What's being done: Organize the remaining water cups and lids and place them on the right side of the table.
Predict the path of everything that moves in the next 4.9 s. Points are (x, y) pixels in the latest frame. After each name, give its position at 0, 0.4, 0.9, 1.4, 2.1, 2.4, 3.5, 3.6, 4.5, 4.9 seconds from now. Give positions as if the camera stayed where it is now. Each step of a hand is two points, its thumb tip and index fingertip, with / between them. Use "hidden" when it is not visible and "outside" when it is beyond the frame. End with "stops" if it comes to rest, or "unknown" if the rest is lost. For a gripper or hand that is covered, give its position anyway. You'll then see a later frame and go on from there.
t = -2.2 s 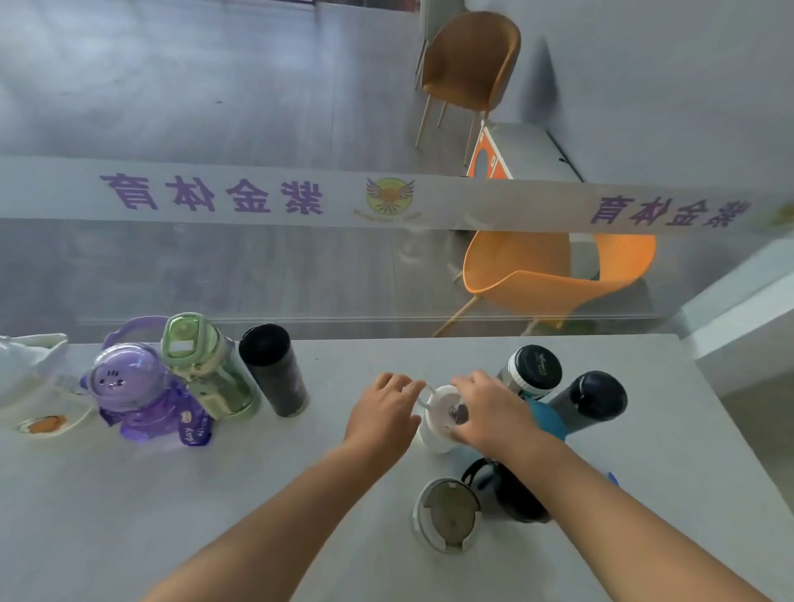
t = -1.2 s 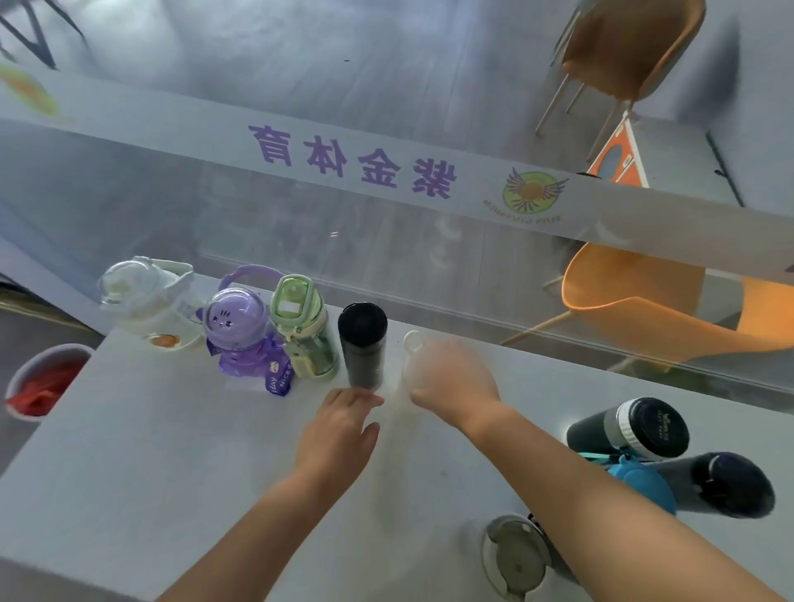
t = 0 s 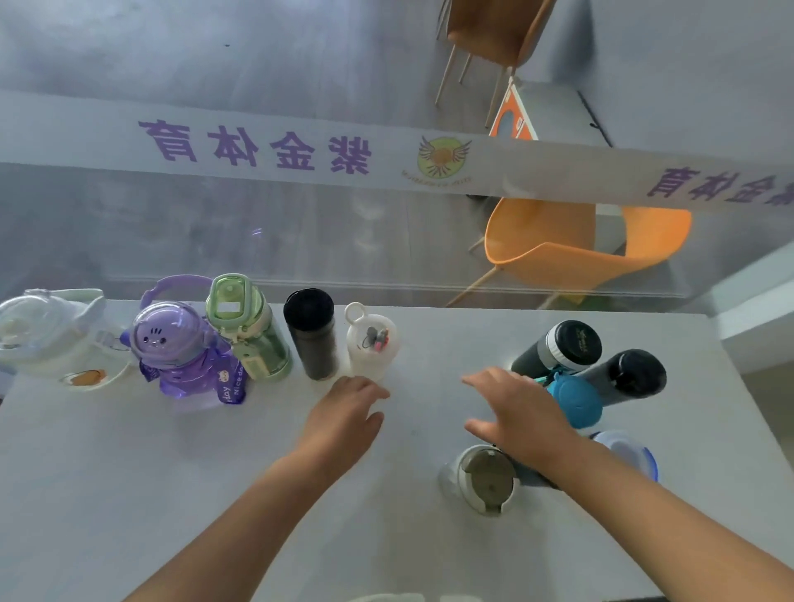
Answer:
clear cup with beige lid: (484, 478) (480, 484) (445, 379) (430, 342) (428, 341) (429, 342) (453, 341) stops
black thermos with white band: (561, 350) (561, 350) (561, 350) (561, 350) (561, 350) (561, 350) (554, 348) (548, 345) (496, 348) (508, 346)
left hand: (381, 407)/(389, 384) (414, 417)/(423, 395) (381, 403)/(385, 375) (381, 356)/(381, 322) (374, 355)/(385, 333) (375, 359)/(384, 333) (478, 379)/(471, 337) (469, 361)/(459, 322) (457, 349)/(445, 306) (474, 350)/(454, 301)
right hand: (459, 419)/(459, 369) (482, 522)/(464, 445) (444, 406)/(444, 351) (431, 359)/(433, 321) (429, 357)/(428, 307) (430, 358)/(431, 299) (561, 354)/(565, 316) (557, 353)/(555, 315) (493, 347)/(486, 301) (505, 352)/(507, 287)

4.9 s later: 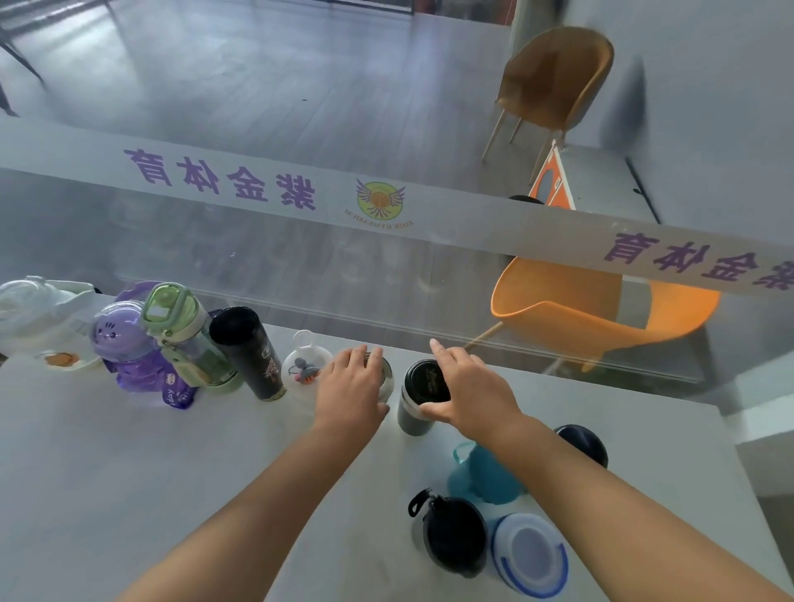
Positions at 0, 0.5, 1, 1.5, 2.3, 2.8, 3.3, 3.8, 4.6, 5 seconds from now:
teal bottle: (485, 474) (500, 478) (501, 468) (490, 410) (489, 410) (493, 408) (491, 416) (487, 422) (478, 412) (478, 412)
slim dark gray bottle with black cap: (579, 447) (544, 464) (542, 455) (526, 421) (524, 425) (529, 425) (538, 422) stops
wide black bottle with strap: (452, 534) (452, 534) (452, 534) (452, 534) (452, 534) (452, 534) (452, 534) (452, 534) (459, 536) (522, 515)
clear cup with white and blue lid: (528, 554) (528, 554) (528, 554) (528, 554) (528, 554) (528, 554) (528, 554) (528, 554) (527, 563) (615, 538)
left hand: (390, 394)/(379, 340) (519, 479)/(529, 434) (506, 484)/(526, 436) (496, 419)/(511, 377) (483, 420)/(514, 378) (478, 416)/(510, 352) (486, 424)/(520, 374) (488, 425)/(510, 390) outside/(505, 514) (560, 567)/(571, 492)
right hand: (415, 400)/(432, 333) (536, 437)/(544, 398) (549, 455)/(557, 406) (537, 420)/(541, 375) (538, 429)/(532, 366) (533, 436)/(552, 356) (553, 474)/(580, 411) (566, 502)/(596, 446) outside/(529, 511) (609, 569)/(622, 494)

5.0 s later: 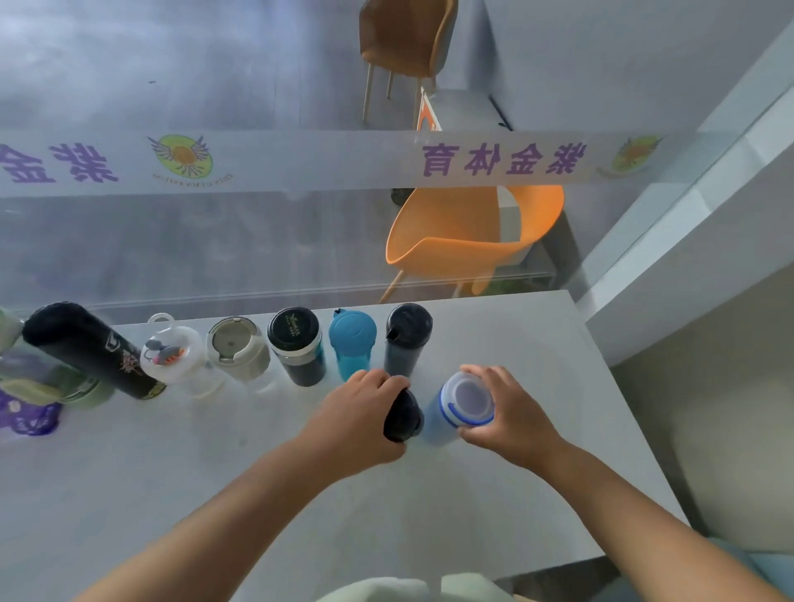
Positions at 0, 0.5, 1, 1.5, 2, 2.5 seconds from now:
wide black bottle with strap: (399, 415) (487, 342) (476, 327) stops
clear cup with white and blue lid: (462, 403) (539, 350) (530, 331) (517, 323) stops
left hand: (410, 438)/(414, 377) (509, 350)/(490, 316) (498, 330)/(478, 286) (487, 324)/(473, 280) (485, 325)/(475, 278) (487, 330)/(470, 282)
right hand: (459, 428)/(462, 367) (543, 368)/(545, 316) (535, 346)/(537, 295) (519, 337)/(522, 285) (518, 340)/(522, 286) (518, 341)/(527, 282)

